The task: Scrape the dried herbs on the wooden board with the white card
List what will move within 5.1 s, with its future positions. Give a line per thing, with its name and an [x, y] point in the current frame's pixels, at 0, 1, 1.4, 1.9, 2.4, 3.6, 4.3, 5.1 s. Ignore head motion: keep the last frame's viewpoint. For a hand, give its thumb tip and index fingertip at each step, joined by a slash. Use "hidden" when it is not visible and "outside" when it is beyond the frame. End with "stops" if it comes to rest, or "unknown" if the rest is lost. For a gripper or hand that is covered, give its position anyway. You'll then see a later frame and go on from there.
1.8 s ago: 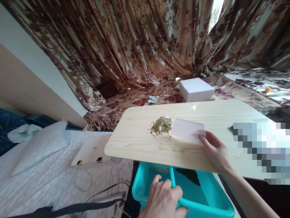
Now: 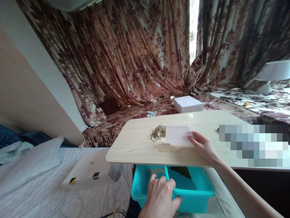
white plastic scraper card: [179, 136] [174, 137] [167, 142] [166, 141] [168, 153] [179, 136] [173, 144] [172, 131]
teal two-compartment plastic bin: [171, 189] [177, 191] [177, 191] [155, 191] [152, 190] [185, 193] [184, 193] [162, 191]
left hand: [178, 196]/[175, 190] [187, 200]/[180, 192] [186, 201]/[178, 193] [162, 204]/[157, 202] [157, 199]/[153, 199] [195, 201]/[187, 196] [195, 200]/[186, 196] [167, 204]/[164, 199]
right hand: [187, 136]/[187, 133] [181, 140]/[182, 137] [175, 144]/[175, 142] [173, 142]/[174, 141] [178, 150]/[176, 150] [185, 139]/[187, 139] [180, 145]/[183, 145] [179, 132]/[180, 131]

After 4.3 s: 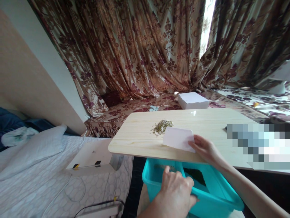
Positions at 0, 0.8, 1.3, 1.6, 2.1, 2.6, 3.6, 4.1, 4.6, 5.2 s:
white plastic scraper card: [179, 139] [178, 127] [171, 126] [169, 127] [171, 128] [172, 129] [171, 130] [170, 132] [169, 129] [168, 135]
teal two-compartment plastic bin: [188, 188] [165, 185] [151, 181] [149, 182] [148, 180] [148, 181] [147, 182] [146, 182] stops
left hand: [199, 196]/[190, 191] [170, 197]/[167, 192] [152, 190]/[152, 189] [149, 187]/[149, 189] [148, 185]/[148, 187] [149, 186]/[148, 187] [148, 186]/[148, 186] [148, 185]/[147, 186] [148, 187]/[147, 186] [146, 187]/[145, 186]
right hand: [187, 141]/[189, 142] [186, 128]/[187, 127] [179, 127]/[176, 124] [178, 128]/[176, 126] [179, 129]/[178, 126] [179, 130]/[179, 128] [178, 131]/[178, 130] [178, 132]/[178, 131] [176, 131]/[176, 129] [175, 135]/[175, 135]

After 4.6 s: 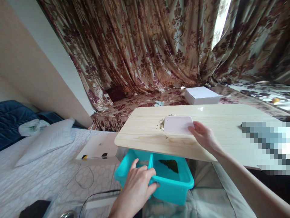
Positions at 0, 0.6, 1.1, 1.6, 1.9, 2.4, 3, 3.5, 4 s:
white plastic scraper card: [179, 125] [177, 131] [188, 126] [178, 122] [181, 120] [196, 121] [194, 123] stops
teal two-compartment plastic bin: [155, 176] [153, 176] [162, 179] [186, 184] [184, 183] [184, 182] [184, 182] [184, 182] [179, 181]
left hand: [156, 182]/[155, 181] [154, 182]/[153, 182] [164, 186]/[160, 185] [189, 196]/[185, 190] [185, 195]/[182, 190] [186, 197]/[183, 189] [190, 204]/[184, 188] [189, 203]/[184, 188] [182, 196]/[180, 187]
right hand: [187, 127]/[186, 126] [186, 132]/[185, 131] [197, 128]/[197, 127] [186, 123]/[185, 121] [190, 122]/[188, 119] [206, 123]/[204, 121] [204, 125]/[202, 122] stops

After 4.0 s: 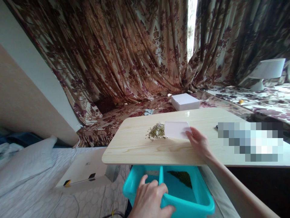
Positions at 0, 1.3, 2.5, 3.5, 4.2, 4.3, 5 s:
white plastic scraper card: [177, 130] [177, 129] [185, 133] [174, 139] [184, 131] [183, 130] [179, 132]
teal two-compartment plastic bin: [167, 191] [164, 190] [163, 192] [158, 192] [167, 195] stops
left hand: [170, 207]/[168, 198] [167, 204]/[164, 196] [165, 201]/[164, 195] [160, 201]/[159, 195] [171, 207]/[167, 198] [173, 208]/[169, 198] [170, 207]/[167, 199]
right hand: [185, 132]/[183, 129] [185, 130]/[183, 128] [195, 134]/[193, 132] [183, 139]/[183, 140] [193, 133]/[192, 131] [192, 133]/[191, 131] [187, 132]/[186, 130]

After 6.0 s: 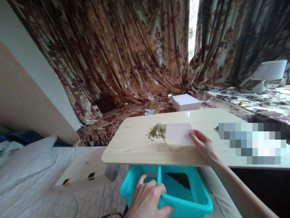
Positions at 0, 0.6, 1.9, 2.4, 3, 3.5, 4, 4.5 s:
white plastic scraper card: [179, 134] [178, 134] [176, 134] [178, 134] [177, 134] [175, 135] [172, 142] [190, 129]
teal two-compartment plastic bin: [165, 192] [166, 193] [165, 193] [164, 193] [164, 193] [159, 193] [156, 191] [167, 193]
left hand: [169, 208]/[166, 197] [169, 208]/[166, 198] [168, 207]/[166, 198] [167, 208]/[165, 200] [167, 208]/[164, 200] [162, 206]/[160, 200] [159, 202]/[156, 197] [170, 211]/[166, 201]
right hand: [189, 134]/[187, 131] [187, 134]/[186, 132] [185, 134]/[182, 132] [187, 134]/[185, 132] [186, 134]/[184, 132] [184, 135]/[182, 134] [182, 142]/[180, 142] [199, 131]/[199, 130]

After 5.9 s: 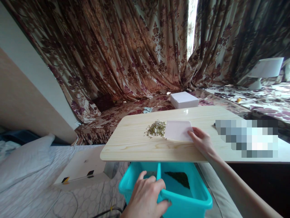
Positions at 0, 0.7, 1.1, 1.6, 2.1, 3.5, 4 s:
white plastic scraper card: [179, 131] [178, 130] [177, 131] [179, 131] [179, 133] [175, 145] [190, 133]
teal two-compartment plastic bin: [165, 189] [165, 189] [165, 189] [164, 189] [164, 190] [162, 186] [182, 181]
left hand: [166, 200]/[164, 196] [166, 199]/[165, 195] [166, 199]/[165, 195] [166, 199]/[165, 196] [166, 199]/[165, 195] [163, 203]/[161, 193] [188, 205]/[181, 191]
right hand: [188, 131]/[186, 129] [186, 131]/[185, 128] [186, 131]/[184, 129] [189, 131]/[186, 129] [188, 131]/[186, 129] [186, 143]/[184, 143] [199, 135]/[201, 134]

